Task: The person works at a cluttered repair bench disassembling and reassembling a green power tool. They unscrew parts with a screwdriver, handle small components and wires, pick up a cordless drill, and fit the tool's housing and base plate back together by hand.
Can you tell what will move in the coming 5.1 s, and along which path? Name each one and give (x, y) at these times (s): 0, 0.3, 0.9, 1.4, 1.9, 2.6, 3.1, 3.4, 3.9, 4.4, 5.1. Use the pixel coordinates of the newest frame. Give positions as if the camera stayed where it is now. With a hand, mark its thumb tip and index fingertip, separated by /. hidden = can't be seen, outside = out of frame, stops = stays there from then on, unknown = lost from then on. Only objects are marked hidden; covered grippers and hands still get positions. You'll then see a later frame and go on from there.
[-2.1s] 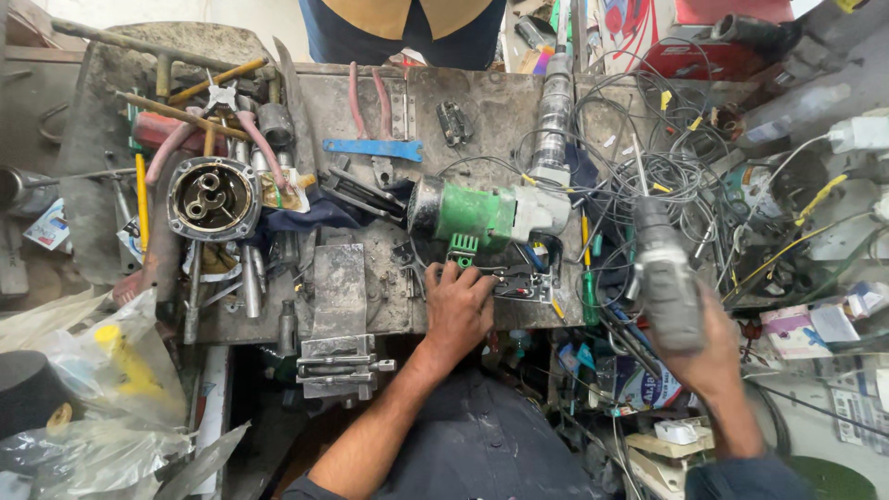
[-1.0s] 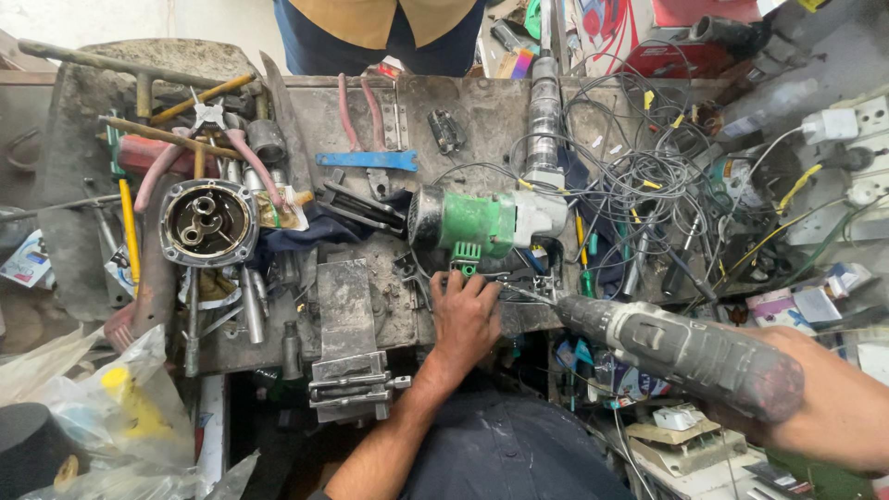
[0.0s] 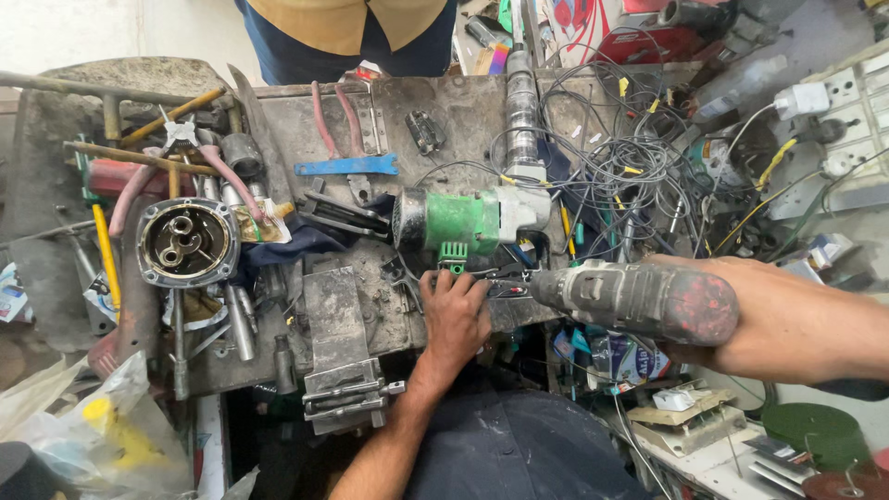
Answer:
grey cordless drill: (632, 299) (632, 293) (626, 295) (621, 292) (622, 292) (696, 234) (598, 223) (592, 219) (608, 234) stops
black handle cover: hidden hidden hidden hidden hidden hidden (437, 315) (432, 306) (444, 337) (497, 314) (492, 306)
left hand: (482, 301)/(486, 282) (481, 301)/(485, 282) (499, 313)/(484, 281) (485, 303)/(483, 279) (492, 306)/(482, 282) (487, 310)/(473, 280) (446, 316)/(428, 298) (464, 329)/(427, 296) (486, 363)/(452, 337) (497, 314)/(499, 297) (463, 330)/(455, 317)
right hand: (658, 354)/(629, 293) (644, 352)/(618, 293) (649, 349)/(622, 299) (645, 347)/(621, 285) (654, 348)/(624, 304) (669, 279)/(697, 227) (613, 257)/(613, 203) (600, 267)/(612, 207) (586, 286)/(598, 247) (523, 332)/(520, 308) (518, 298)/(512, 283)

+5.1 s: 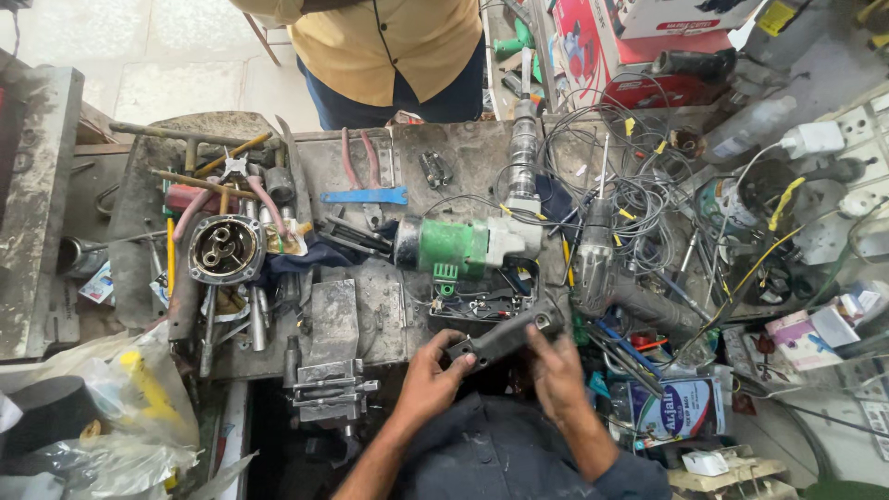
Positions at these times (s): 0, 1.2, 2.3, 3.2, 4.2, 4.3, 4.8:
black handle cover: (503, 337) (479, 309) (477, 310) (488, 307) (480, 309) stops
left hand: (472, 359)/(467, 345) (431, 304)/(424, 300) (477, 343)/(451, 333) (476, 311)/(474, 300) (451, 289)/(461, 292) stops
right hand: (529, 331)/(527, 317) (529, 318)/(537, 315) (507, 340)/(508, 282) (504, 341)/(499, 281) (495, 342)/(482, 294) (495, 342)/(481, 294) (487, 337)/(480, 303)

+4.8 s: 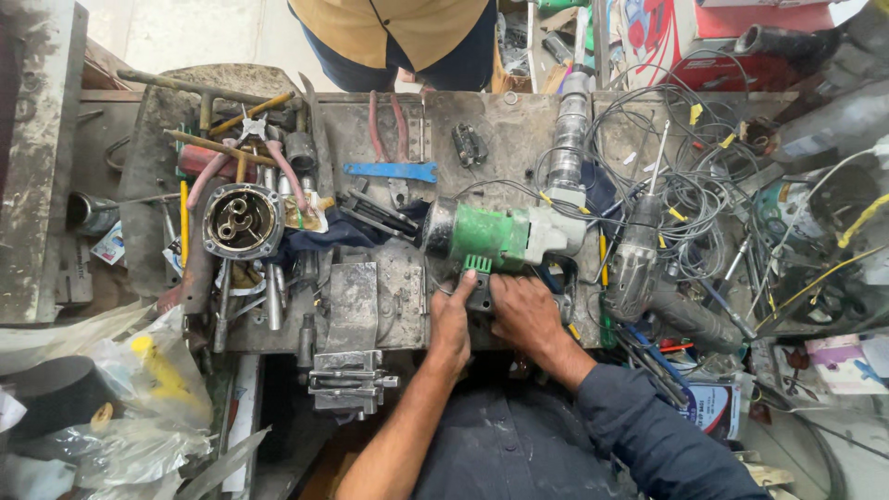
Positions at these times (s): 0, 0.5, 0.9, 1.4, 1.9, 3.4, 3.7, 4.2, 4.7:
black handle cover: (492, 296) (486, 294) (489, 290) (514, 295) (509, 291) (513, 267) (514, 286) (490, 270) (488, 272)
green rotary hammer power tool: (504, 233) (504, 233) (504, 233) (504, 233) (499, 233) (502, 214) (505, 228) stops
left hand: (470, 274)/(473, 272) (462, 271)/(469, 271) (467, 268)/(480, 273) (464, 268)/(477, 274) (465, 272)/(471, 267) (468, 256)/(467, 252) (490, 280)/(479, 270) (503, 282)/(496, 267) (506, 280)/(492, 259)
right hand: (501, 319)/(497, 286) (494, 319)/(491, 285) (496, 315)/(496, 283) (536, 336)/(570, 303) (548, 303)/(541, 291) (461, 324)/(464, 311) (538, 339)/(542, 329) (492, 274)/(487, 260) (480, 266)/(503, 261)

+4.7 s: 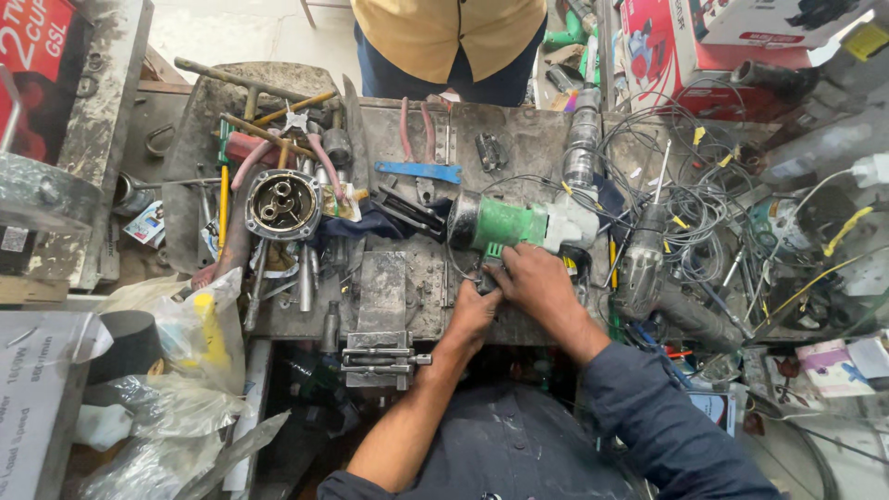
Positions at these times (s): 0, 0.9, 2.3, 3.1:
black handle cover: (493, 278) (487, 274) (525, 289) (524, 289)
left hand: (510, 285)/(497, 266) (498, 279)/(490, 267) (467, 276)/(467, 261) (468, 273)/(465, 258)
right hand: (488, 269)/(510, 266) (478, 266)/(503, 268) (460, 269)/(470, 264) (456, 267)/(466, 269)

